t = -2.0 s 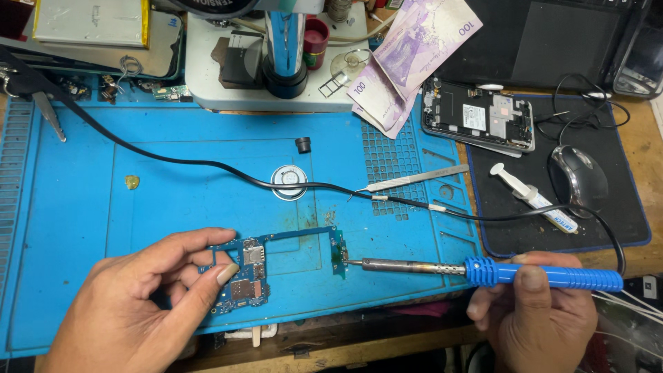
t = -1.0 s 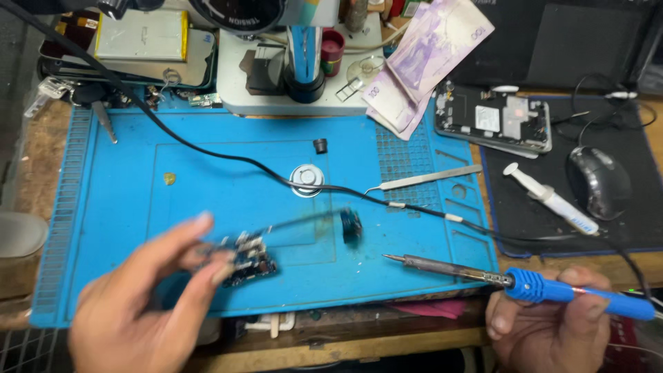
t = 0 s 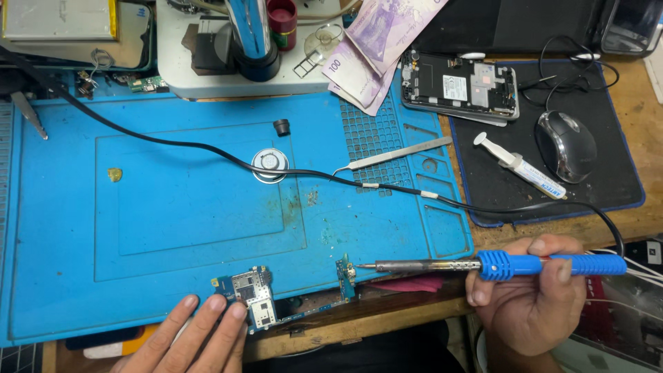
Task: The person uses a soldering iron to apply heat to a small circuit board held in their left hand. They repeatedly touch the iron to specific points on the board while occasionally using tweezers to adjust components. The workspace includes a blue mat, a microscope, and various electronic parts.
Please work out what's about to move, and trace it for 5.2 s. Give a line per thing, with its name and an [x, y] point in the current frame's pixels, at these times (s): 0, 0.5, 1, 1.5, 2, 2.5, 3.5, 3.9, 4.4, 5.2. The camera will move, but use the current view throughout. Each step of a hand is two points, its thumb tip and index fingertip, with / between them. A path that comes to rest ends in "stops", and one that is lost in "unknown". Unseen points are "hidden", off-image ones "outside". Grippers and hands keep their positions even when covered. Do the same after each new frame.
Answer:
blue phone circuit board: [259, 298] [257, 295] [257, 293] [233, 289] [233, 277] [240, 274] [236, 276] [327, 269] stops
blue-handled soldering iron: [494, 265] [494, 264] [495, 264] [534, 222] [536, 193] [488, 239] [491, 239] [500, 244] [510, 270] [496, 245]
flux syringe: [520, 166] [520, 166] [520, 166] [520, 166] [520, 166] [520, 166] [520, 166] [520, 166] [555, 173] [139, 290]
left hand: [230, 330]/[240, 318] [233, 330]/[240, 321] [236, 331]/[239, 320] [187, 338]/[199, 309] [212, 324]/[207, 294] [217, 320]/[216, 287] [220, 320]/[213, 282] [342, 240]/[349, 189] [536, 140]/[526, 139] [146, 298]/[167, 266]
right hand: [573, 265]/[542, 245] [571, 261]/[538, 240] [573, 261]/[540, 246] [596, 236]/[567, 235] [606, 196]/[572, 199] [566, 223]/[518, 231] [572, 215]/[519, 230] [584, 210]/[528, 233] [589, 251]/[527, 254] [581, 225]/[523, 239]

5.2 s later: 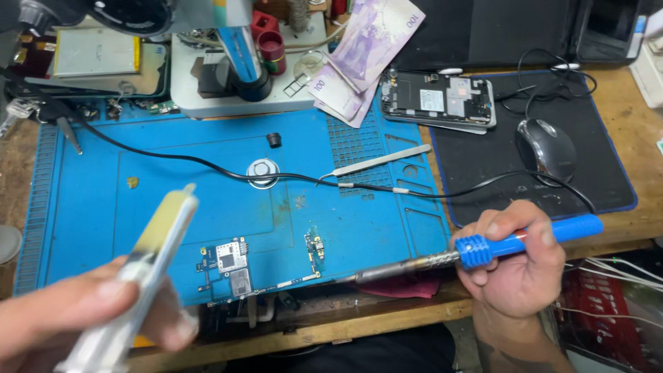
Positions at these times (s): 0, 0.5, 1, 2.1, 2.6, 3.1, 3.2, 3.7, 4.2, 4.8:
flux syringe: [140, 278] [209, 226] [251, 217] [257, 219] [254, 208] [267, 202] [268, 202] [270, 216] [284, 225] [219, 226]
left hand: [142, 282]/[164, 260] [232, 224]/[256, 213] [220, 176]/[259, 245] [230, 180]/[263, 245] [225, 165]/[264, 230] [246, 158]/[273, 227] [248, 158]/[274, 227] [245, 173]/[277, 241] [267, 184]/[286, 248] [265, 190]/[285, 255]
right hand: [552, 228]/[497, 244] [552, 218]/[498, 235] [541, 219]/[491, 232] [544, 221]/[493, 232] [541, 219]/[487, 237] [541, 228]/[490, 238] stops

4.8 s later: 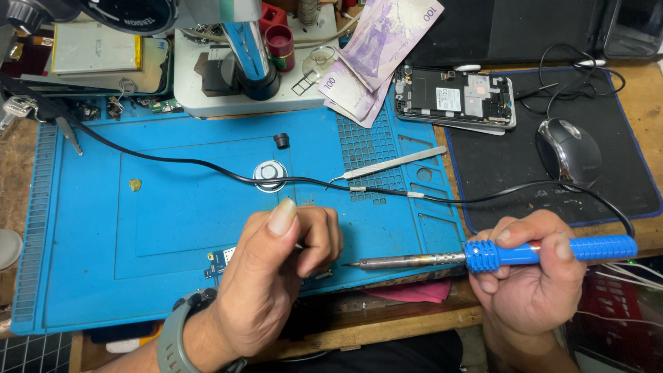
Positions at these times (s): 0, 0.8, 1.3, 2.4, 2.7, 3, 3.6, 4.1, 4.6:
blue phone circuit board: [221, 261] [221, 261] [224, 277] [209, 290] [220, 295] [224, 292] [228, 290] [225, 295] [206, 268]
blue-handled soldering iron: [484, 256] [469, 248] [464, 247] [463, 243] [461, 243] [470, 243] [471, 238] [472, 238] [520, 256]
flux syringe: [230, 237] [165, 234] [120, 203] stops
left hand: [280, 204]/[300, 270] [181, 238]/[172, 213] [239, 322]/[211, 253] [237, 331]/[230, 284] [234, 330]/[235, 287] [235, 330]/[236, 287] [236, 330]/[239, 288] [231, 328]/[241, 298] [214, 284]/[217, 273]
right hand: [570, 238]/[512, 248] [547, 233]/[495, 241] [541, 231]/[491, 240] [533, 222]/[488, 235] [532, 222]/[486, 233] [546, 227]/[495, 235] [548, 224]/[499, 226] [549, 220]/[499, 224] [621, 241]/[547, 251]

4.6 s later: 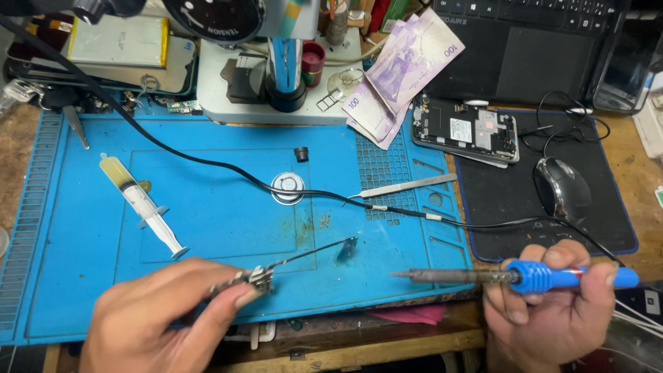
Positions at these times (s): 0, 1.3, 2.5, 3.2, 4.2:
blue-handled soldering iron: [526, 277] [488, 283] [469, 277] [474, 279] [478, 284]
left hand: [241, 293]/[244, 282] [237, 291]/[241, 246] [237, 289]/[242, 250] [240, 285]/[246, 248] [235, 301]/[239, 258]
right hand: [613, 267]/[553, 274] [576, 288]/[514, 283] [544, 278]/[492, 265] [551, 279]/[497, 266] [558, 284]/[504, 271]

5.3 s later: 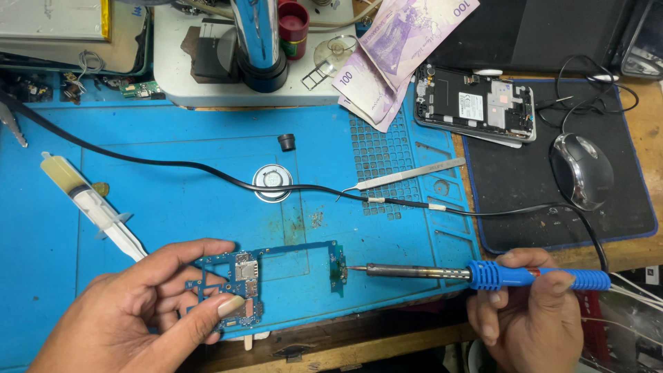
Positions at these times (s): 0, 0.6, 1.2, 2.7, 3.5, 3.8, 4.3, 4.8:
blue-handled soldering iron: [485, 275] [484, 275] [482, 276] [481, 272] [481, 274] [482, 273] [513, 274] [479, 277]
right hand: [573, 276]/[509, 262] [569, 275]/[507, 263] [564, 272]/[506, 263] [564, 273]/[507, 260] [561, 272]/[505, 259] [561, 273]/[506, 260] [608, 279]/[543, 261] [569, 283]/[507, 263]

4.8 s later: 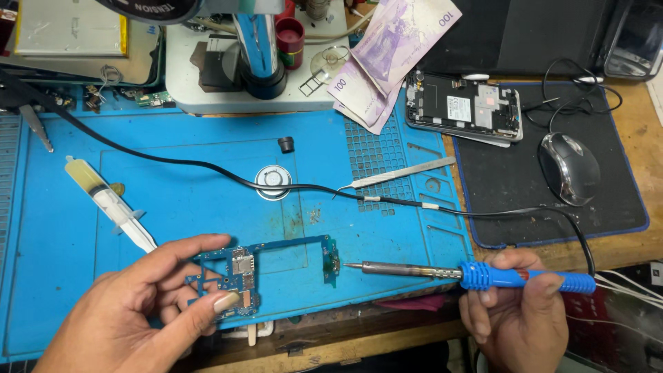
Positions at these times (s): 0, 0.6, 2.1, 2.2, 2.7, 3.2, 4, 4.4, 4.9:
blue phone circuit board: [243, 278] [249, 290] stops
left hand: [217, 312]/[217, 251] [235, 334]/[219, 254] stops
right hand: [563, 281]/[502, 262] [569, 280]/[506, 262] [559, 269]/[499, 259] stops

